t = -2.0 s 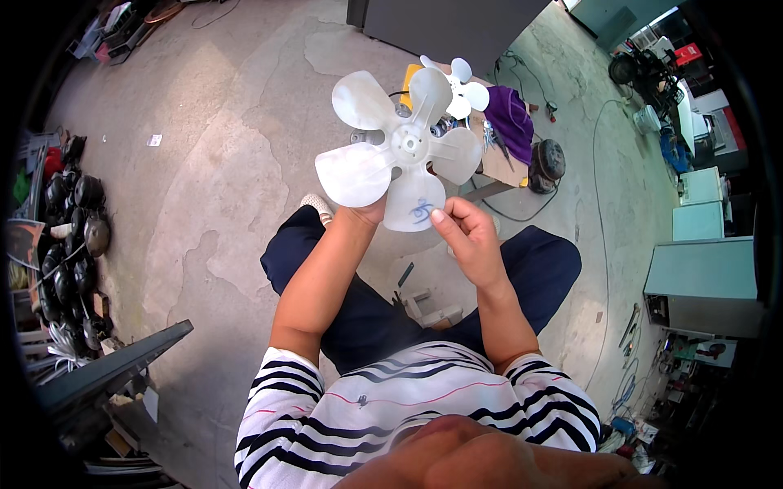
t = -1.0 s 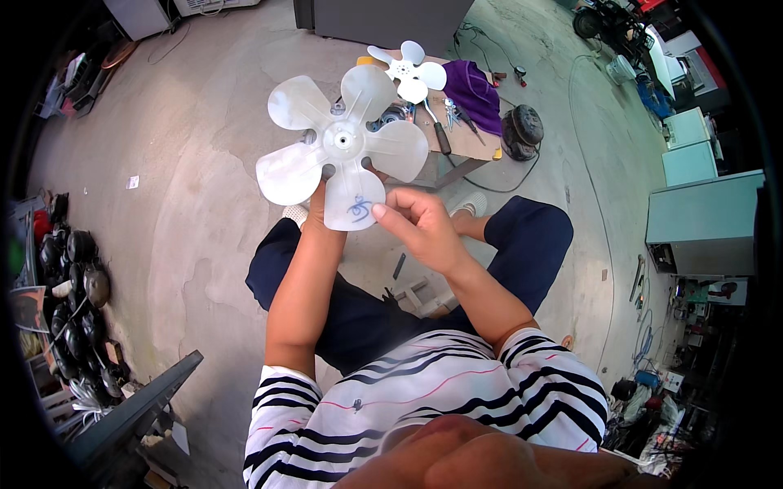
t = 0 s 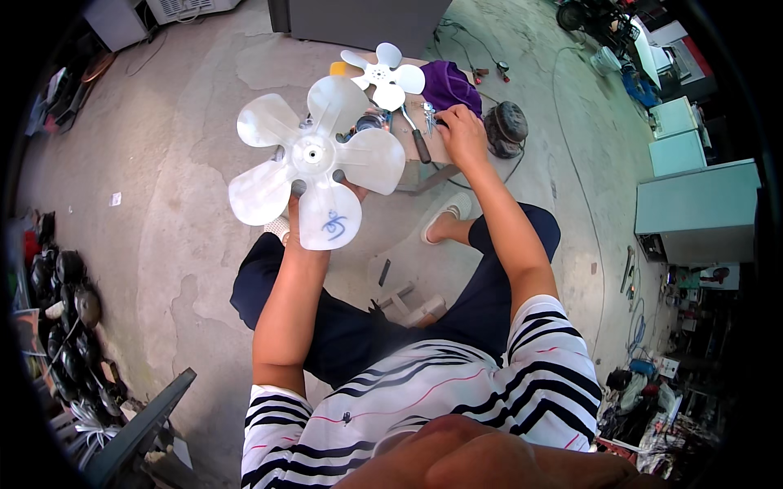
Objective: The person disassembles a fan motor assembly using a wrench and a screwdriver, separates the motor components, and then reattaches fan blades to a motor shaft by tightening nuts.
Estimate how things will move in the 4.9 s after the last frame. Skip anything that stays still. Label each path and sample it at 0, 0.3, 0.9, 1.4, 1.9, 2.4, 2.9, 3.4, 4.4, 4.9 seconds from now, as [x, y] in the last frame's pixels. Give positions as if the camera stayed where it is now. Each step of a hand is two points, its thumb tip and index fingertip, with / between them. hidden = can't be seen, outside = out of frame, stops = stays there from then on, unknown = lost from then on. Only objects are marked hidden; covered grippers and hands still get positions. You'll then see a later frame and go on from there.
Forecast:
translucent five-blade fan with metal rotor: [313, 154] [317, 154] [321, 153] [338, 153] [357, 152] [360, 152] stops
small metal screw with washer: hidden hidden [444, 120] [435, 116] [363, 153] [359, 152] [364, 151] [360, 155] stops
left hand: [283, 159]/[330, 135] [288, 164]/[335, 136] [285, 158]/[336, 133] [305, 169]/[347, 144] [332, 163]/[361, 143] [343, 163]/[365, 140] [348, 162]/[363, 141] [348, 163]/[365, 141] [336, 156]/[367, 137] [341, 153]/[372, 136]
right hand: [441, 126]/[440, 118] [443, 121]/[443, 115] [451, 121]/[446, 116] [441, 117]/[435, 105] [381, 161]/[371, 147] [385, 158]/[365, 146] [380, 156]/[369, 139] [376, 157]/[366, 143] stops

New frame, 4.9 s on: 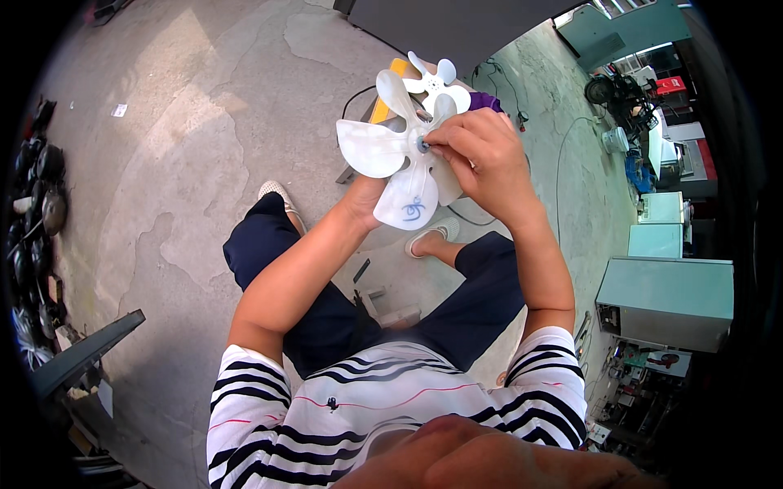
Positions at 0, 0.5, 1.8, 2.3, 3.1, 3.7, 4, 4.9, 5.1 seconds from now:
translucent five-blade fan with metal rotor: [415, 144] [414, 145] [374, 119] [398, 134] [407, 140] [413, 146] [412, 145] [404, 144] [400, 144]
small metal screw with washer: [423, 144] [423, 146] [376, 117] [401, 133] [412, 141] [419, 147] [418, 144] [411, 145] [407, 147]
black-handled screwdriver: hidden hidden [466, 143] [499, 131] [474, 135] [473, 145] [473, 139] [468, 154] [461, 158]
left hand: [396, 138]/[424, 134] [397, 140]/[423, 136] [348, 126]/[376, 126] [369, 132]/[398, 132] [390, 136]/[417, 131] [401, 142]/[420, 134] [402, 143]/[419, 132] [400, 146]/[411, 130] [400, 145]/[411, 133]
right hand: [437, 149]/[440, 139] [437, 153]/[440, 143] [472, 153]/[476, 145] [494, 134]/[515, 107] [470, 144]/[491, 112] [477, 155]/[484, 130] [474, 152]/[484, 125] [475, 169]/[489, 152] [474, 175]/[490, 162]

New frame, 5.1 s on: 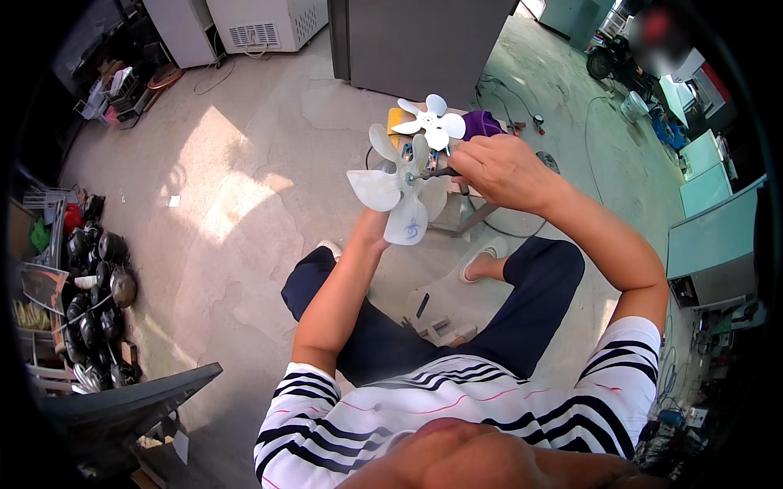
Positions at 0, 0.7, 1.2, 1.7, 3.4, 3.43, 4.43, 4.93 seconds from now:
translucent five-blade fan with metal rotor: [404, 178] [417, 197] [408, 200] [410, 195] [420, 195] [421, 195] [417, 190] [413, 193]
small metal screw with washer: [410, 178] [423, 198] [418, 201] [417, 195] [431, 189] [432, 190] [427, 188] [423, 192]
black-handled screwdriver: [443, 172] [451, 196] [452, 199] [456, 192] stops
left hand: [401, 179]/[411, 167] [411, 197]/[419, 190] [403, 204]/[408, 193] [402, 197]/[408, 189] [405, 180]/[423, 182] [407, 180]/[425, 183] [403, 184]/[416, 183] [405, 192]/[411, 182]
right hand: [460, 182]/[466, 166] [473, 197]/[470, 188] [458, 198]/[463, 214] [464, 202]/[466, 194] [480, 195]/[470, 182] [482, 193]/[470, 182] [462, 197]/[463, 188] [460, 196]/[454, 184]

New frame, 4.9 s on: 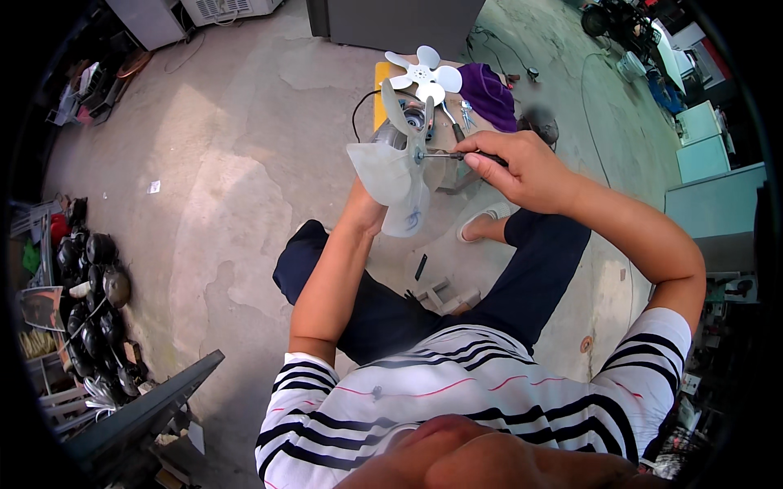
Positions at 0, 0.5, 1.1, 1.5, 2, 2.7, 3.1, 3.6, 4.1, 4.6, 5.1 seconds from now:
translucent five-blade fan with metal rotor: [409, 156] [403, 150] [409, 154] [419, 157] [413, 154] [419, 160] [419, 157] [417, 161] stops
small metal screw with washer: [420, 155] [412, 149] [420, 152] [426, 156] [421, 154] [428, 158] [426, 158] [428, 161] stops
black-handled screwdriver: [465, 155] [450, 148] [460, 153] [464, 158] [471, 157] [468, 162] [460, 156] [461, 163] [449, 163] [457, 169] [460, 166]
left hand: [399, 156]/[405, 143] [396, 146]/[404, 130] [404, 150]/[406, 137] [411, 154]/[416, 138] [406, 155]/[412, 143] [415, 162]/[415, 146] [408, 152]/[417, 143] [412, 163]/[414, 152] [410, 155]/[418, 145] [421, 165]/[420, 147] [413, 167]/[414, 154]
right hand: [466, 161]/[458, 147] [478, 158]/[474, 144] [467, 152]/[468, 164] [488, 169]/[487, 161] [472, 172]/[467, 151] [473, 170]/[465, 169] [484, 162]/[475, 151] [467, 170]/[465, 179] [489, 171]/[456, 154] [486, 181]/[469, 166] [476, 182]/[468, 167]

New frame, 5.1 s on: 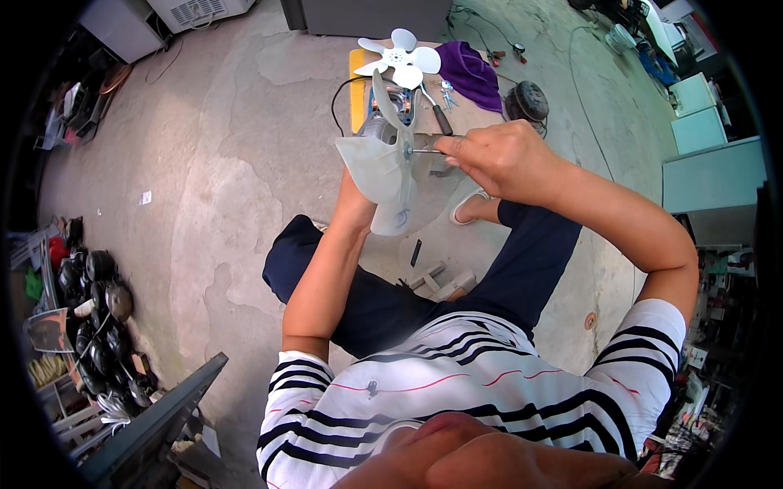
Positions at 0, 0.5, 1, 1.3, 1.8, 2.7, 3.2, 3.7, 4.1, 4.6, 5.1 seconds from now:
translucent five-blade fan with metal rotor: [396, 152] [395, 157] [378, 126] [385, 117] [383, 104] [398, 89] [405, 79] [420, 70] [400, 66] [429, 69] [429, 71]
small metal screw with washer: [409, 150] [410, 157] [381, 123] [387, 116] [391, 101] [412, 88] hidden hidden hidden hidden hidden
black-handled screwdriver: [434, 152] [444, 158] [484, 118] [480, 109] [470, 100] [462, 97] stops
left hand: [392, 155]/[393, 141] [393, 164]/[394, 150] [360, 123]/[377, 120] [363, 116]/[383, 114] [375, 107]/[380, 101] [396, 93]/[384, 85] [379, 78]/[393, 74] [407, 80]/[406, 75] [391, 80]/[395, 77] [421, 87]/[415, 78] [437, 91]/[414, 77]
right hand: [457, 166]/[447, 151] [458, 170]/[448, 156] [492, 131]/[488, 116] [481, 115]/[486, 105] [468, 103]/[474, 96] [429, 107]/[404, 118] [440, 91]/[418, 90] [465, 68]/[448, 74] [469, 81]/[441, 73] [450, 82]/[429, 69] [441, 98]/[430, 74]

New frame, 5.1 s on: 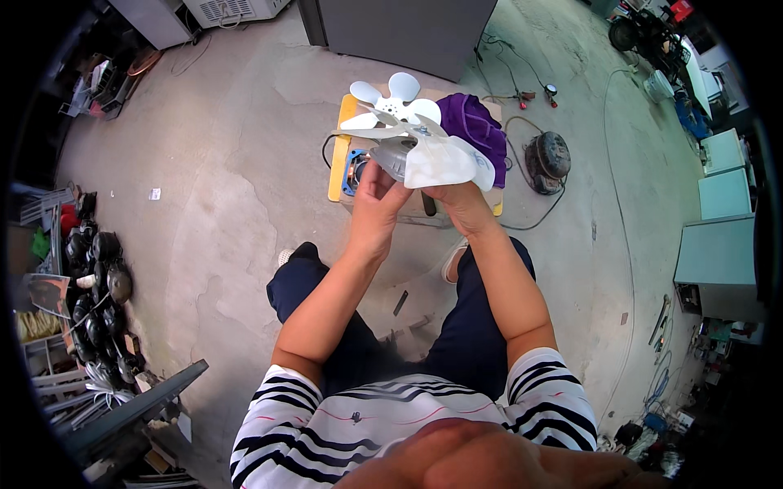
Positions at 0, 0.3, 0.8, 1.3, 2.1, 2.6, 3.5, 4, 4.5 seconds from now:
translucent five-blade fan with metal rotor: [412, 144] [397, 138] [410, 142] [421, 145] [419, 144] [425, 142] [482, 126] [490, 121] [493, 118]
small metal screw with washer: hidden [404, 122] [416, 124] [429, 126] [431, 126] [433, 126] hidden hidden hidden
left hand: [414, 175]/[397, 147] [407, 170]/[380, 142] [409, 176]/[385, 150] [422, 181]/[393, 163] [423, 179]/[392, 157] [432, 185]/[401, 163] [339, 149]/[322, 133] [367, 188]/[331, 163] [396, 205]/[337, 171]
right hand: [416, 186]/[417, 143] [414, 181]/[424, 141] [404, 177]/[410, 143] [418, 178]/[419, 142] [435, 170]/[414, 145] [433, 180]/[431, 144] [499, 152]/[487, 118] [502, 146]/[490, 114] [509, 141]/[493, 111]

